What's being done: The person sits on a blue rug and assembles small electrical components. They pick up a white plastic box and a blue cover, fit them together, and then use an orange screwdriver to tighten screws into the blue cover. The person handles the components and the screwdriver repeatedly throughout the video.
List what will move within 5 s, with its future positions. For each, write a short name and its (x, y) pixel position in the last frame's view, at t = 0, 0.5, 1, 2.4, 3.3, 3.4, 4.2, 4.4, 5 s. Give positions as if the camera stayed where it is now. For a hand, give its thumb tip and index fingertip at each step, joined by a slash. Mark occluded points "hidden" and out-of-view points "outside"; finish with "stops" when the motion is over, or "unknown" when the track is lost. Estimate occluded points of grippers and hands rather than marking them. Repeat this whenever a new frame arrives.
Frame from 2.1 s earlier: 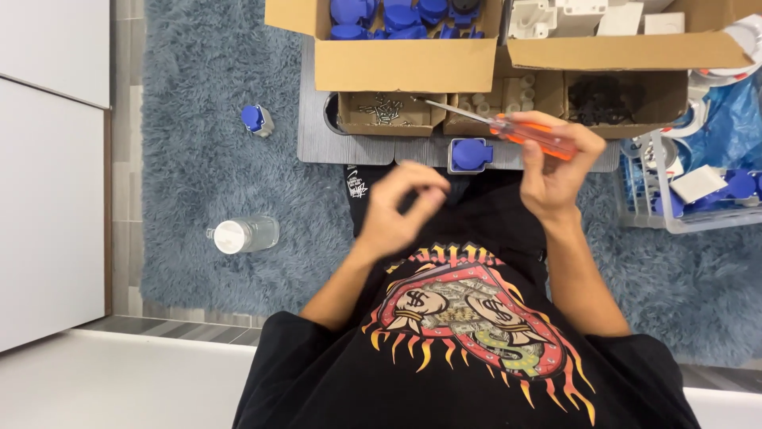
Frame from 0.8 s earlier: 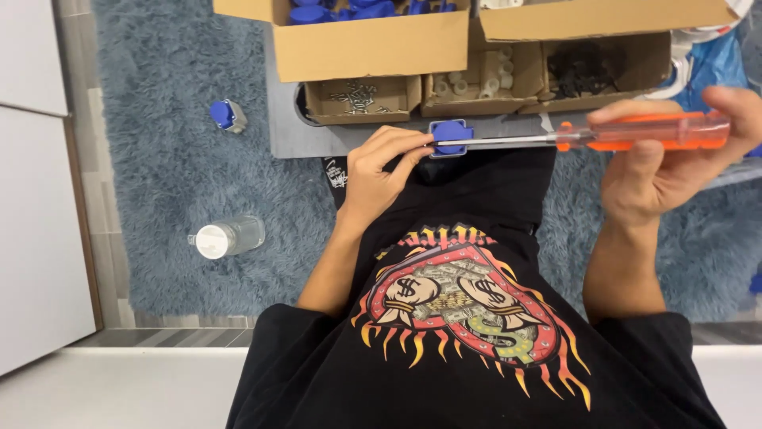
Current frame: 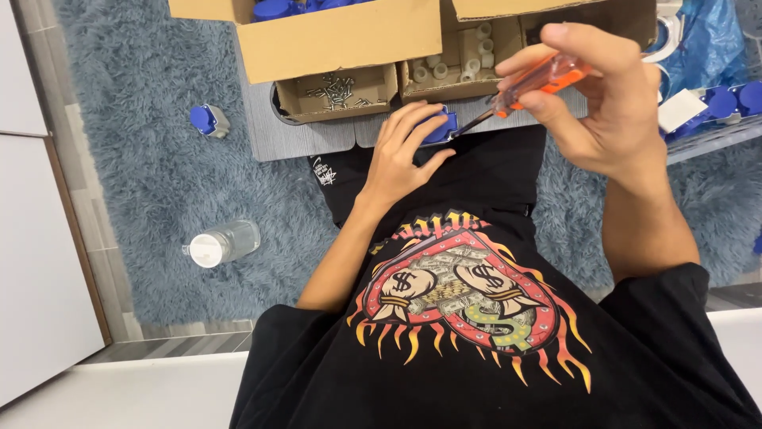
orange-handled screwdriver: (522, 93) (496, 99) (501, 84) (498, 99) (490, 100) (494, 103) (486, 111) stops
right hand: (526, 93)/(552, 35) (500, 109)/(508, 45) (462, 99)/(501, 33) (447, 129)/(480, 54) (445, 112)/(475, 60) (438, 118)/(481, 58) (482, 128)/(464, 77) (455, 119)/(461, 72) (435, 141)/(475, 64)

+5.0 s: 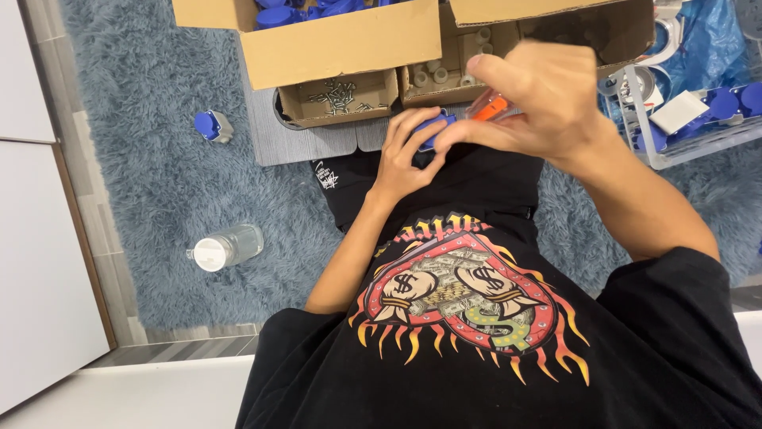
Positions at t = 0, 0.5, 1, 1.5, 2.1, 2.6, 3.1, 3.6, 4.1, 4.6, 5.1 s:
orange-handled screwdriver: (486, 110) (479, 122) (483, 110) (480, 118) (484, 109) (507, 91) (424, 72) (422, 73) (500, 92) (519, 106) (530, 104)
white socket box with blue cover: (435, 130) (437, 130) (434, 131) (436, 131) (435, 129) (432, 133) (426, 136) (423, 132) (418, 135) stops
left hand: (444, 142)/(443, 124) (447, 142)/(445, 124) (445, 142)/(444, 124) (446, 143)/(444, 125) (445, 143)/(442, 125) (444, 143)/(445, 124) (437, 151)/(432, 125) (447, 150)/(414, 122) (365, 118)/(351, 104) (363, 112)/(362, 111) (362, 123)/(358, 116)
right hand: (434, 142)/(472, 67) (492, 129)/(464, 103) (435, 131)/(466, 78) (482, 133)/(460, 93) (457, 97)/(483, 65) (520, 79)/(595, 27) (429, 78)/(454, 55) (433, 76)/(460, 51) (526, 88)/(578, 77) (554, 105)/(610, 88) (574, 101)/(628, 82)

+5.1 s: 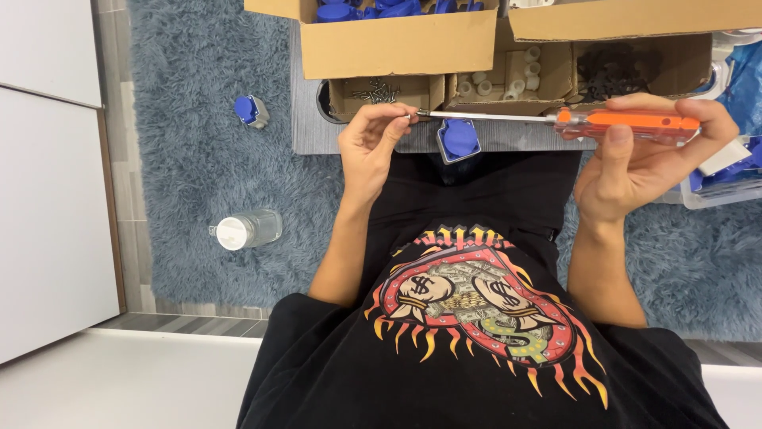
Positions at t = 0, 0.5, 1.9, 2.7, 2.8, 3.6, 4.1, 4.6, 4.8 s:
orange-handled screwdriver: (577, 122) (576, 124) (546, 101) (541, 97) (536, 98) (538, 92) (533, 102) (529, 117) (523, 107)
left hand: (405, 121)/(402, 115) (408, 124)/(408, 116) (470, 160)/(453, 123) stops
right hand: (623, 124)/(680, 111) (621, 124)/(676, 110) (549, 97)/(595, 47) (486, 111)/(547, 34) (494, 116)/(540, 38) (500, 90)/(539, 44) (483, 96)/(535, 52) (544, 123)/(526, 86) (517, 119)/(520, 70)

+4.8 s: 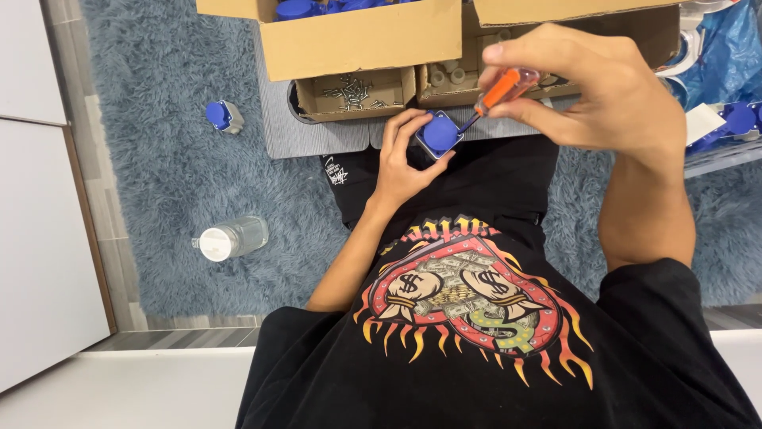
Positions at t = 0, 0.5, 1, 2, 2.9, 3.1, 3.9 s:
right hand: (489, 107)/(487, 57) (472, 64)/(509, 41) (502, 111)/(491, 59) (472, 72)/(501, 51) (466, 90)/(495, 61) (446, 113)/(489, 62) (454, 106)/(476, 68)

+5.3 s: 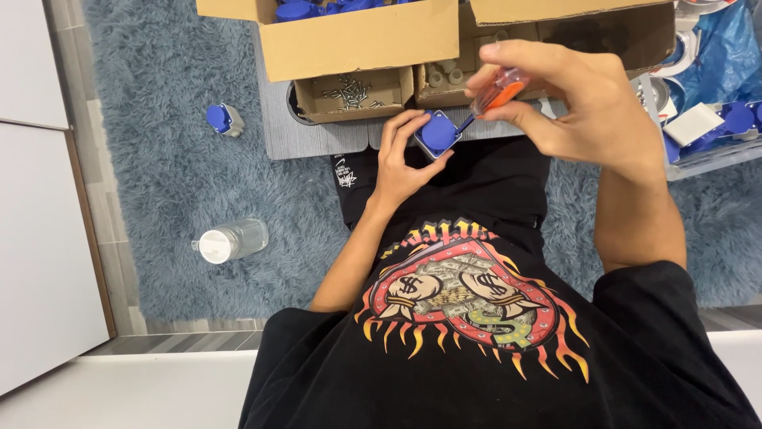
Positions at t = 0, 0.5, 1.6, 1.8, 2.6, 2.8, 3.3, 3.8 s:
orange-handled screwdriver: (492, 98) (488, 84) (421, 70) (423, 74) (537, 103) (549, 118) (554, 123) (551, 130)
left hand: (450, 149)/(427, 117) (453, 146)/(422, 122) (442, 150)/(425, 117) (428, 145)/(419, 124) (440, 152)/(411, 121) (399, 147)/(384, 122) (402, 155)/(397, 128) (409, 151)/(401, 143)
right hand: (485, 109)/(486, 52) (463, 92)/(511, 38) (436, 72)/(449, 45) (438, 76)/(452, 49) (576, 101)/(614, 87) (589, 113)/(628, 97) (599, 120)/(646, 95) (597, 123)/(638, 97)

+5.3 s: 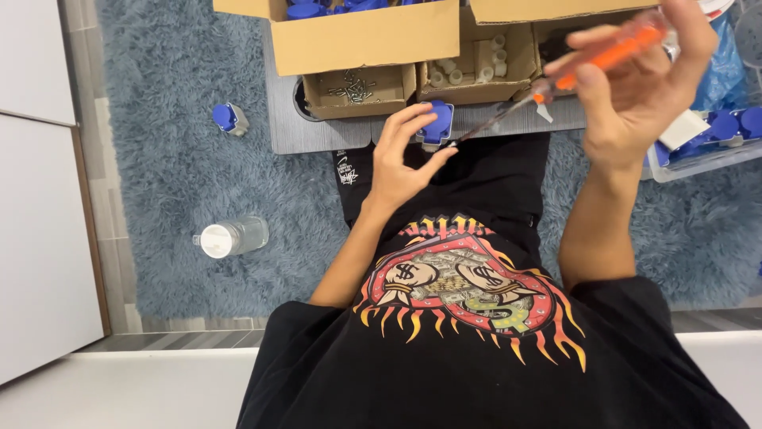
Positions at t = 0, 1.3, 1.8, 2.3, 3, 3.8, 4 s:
orange-handled screwdriver: (560, 79) (485, 42) (484, 23) (485, 22) (478, 25) (480, 36) (476, 36)
right hand: (583, 55)/(664, 4) (483, 37)/outside (460, 24)/outside (459, 36)/(482, 27) (460, 39)/(487, 2) (497, 43)/outside (464, 60)/outside

